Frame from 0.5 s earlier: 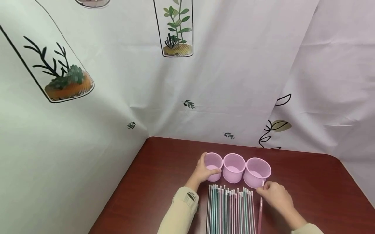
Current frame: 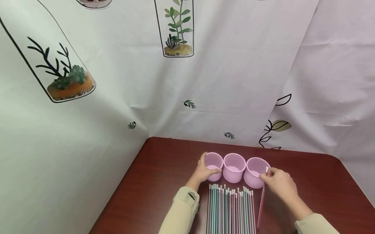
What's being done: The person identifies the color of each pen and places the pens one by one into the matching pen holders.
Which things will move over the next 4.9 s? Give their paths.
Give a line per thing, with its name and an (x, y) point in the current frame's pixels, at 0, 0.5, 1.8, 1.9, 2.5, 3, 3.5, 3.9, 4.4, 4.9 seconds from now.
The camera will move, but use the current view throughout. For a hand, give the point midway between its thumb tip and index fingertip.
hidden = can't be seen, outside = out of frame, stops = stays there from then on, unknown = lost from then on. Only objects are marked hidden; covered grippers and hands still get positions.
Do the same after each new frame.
red striped pencil: (262, 200) (267, 181) (271, 156) (270, 160) (267, 164) stops
right hand: (266, 180) (270, 163) (285, 145) (284, 148) (278, 156) (283, 155) (259, 185) (256, 201) stops

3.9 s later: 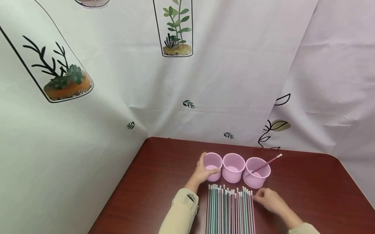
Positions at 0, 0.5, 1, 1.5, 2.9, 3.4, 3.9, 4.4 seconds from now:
red striped pencil: (253, 213) (254, 213) (255, 214) (259, 212) (265, 179) (269, 164) (271, 159) (268, 167)
right hand: (255, 201) (254, 201) (254, 202) (257, 191) (268, 158) (278, 146) (282, 150) (278, 162)

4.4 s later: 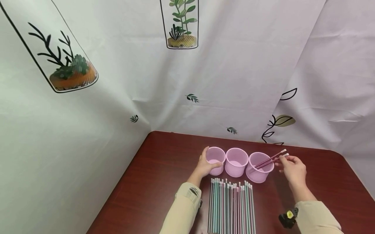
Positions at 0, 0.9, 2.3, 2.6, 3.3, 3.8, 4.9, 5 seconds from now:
red striped pencil: hidden (251, 208) (252, 208) (252, 207) (254, 203) (261, 176) (276, 161) (274, 161)
right hand: (282, 158) (265, 175) (251, 197) (252, 196) (253, 189) (263, 164) (283, 161) (282, 161)

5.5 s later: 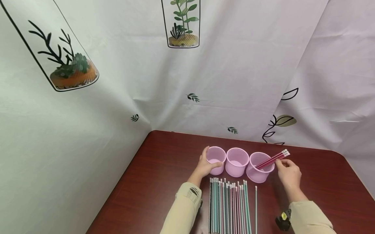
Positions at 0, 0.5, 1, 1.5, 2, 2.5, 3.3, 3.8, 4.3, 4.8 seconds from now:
red striped pencil: hidden hidden (243, 211) (244, 211) (246, 211) (245, 211) (247, 201) (255, 182) (267, 158) (278, 151)
right hand: (280, 163) (285, 157) (246, 186) (244, 198) (244, 197) (244, 196) (246, 184) (255, 161) (273, 142) (292, 141)

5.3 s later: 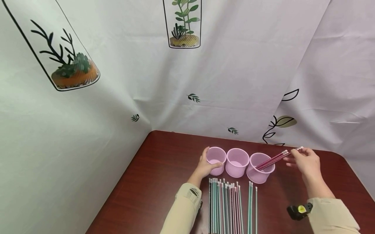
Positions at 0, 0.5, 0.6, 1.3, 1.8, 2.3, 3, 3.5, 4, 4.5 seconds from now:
red striped pencil: (281, 158) (278, 163) (277, 163) stops
red striped pencil: (239, 208) (239, 208) (239, 208) (239, 208) (239, 208) (239, 208) (241, 209) (241, 207) (244, 196) (253, 181)
right hand: (294, 151) (288, 160) (286, 160) (284, 161) (249, 184) (239, 197) (240, 196) (241, 194) (244, 181) (253, 165)

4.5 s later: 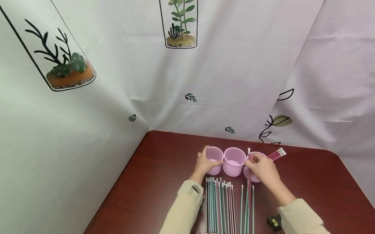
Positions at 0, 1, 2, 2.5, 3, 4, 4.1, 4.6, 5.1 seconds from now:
red striped pencil: (250, 180) (269, 150) (274, 162) stops
red striped pencil: (234, 210) (234, 210) (234, 210) (234, 210) (234, 210) (233, 208) (233, 208) (234, 206) (234, 202)
right hand: (250, 164) (278, 139) (283, 159) (280, 160) (275, 158) (232, 194) (232, 195) (233, 195) (233, 189)

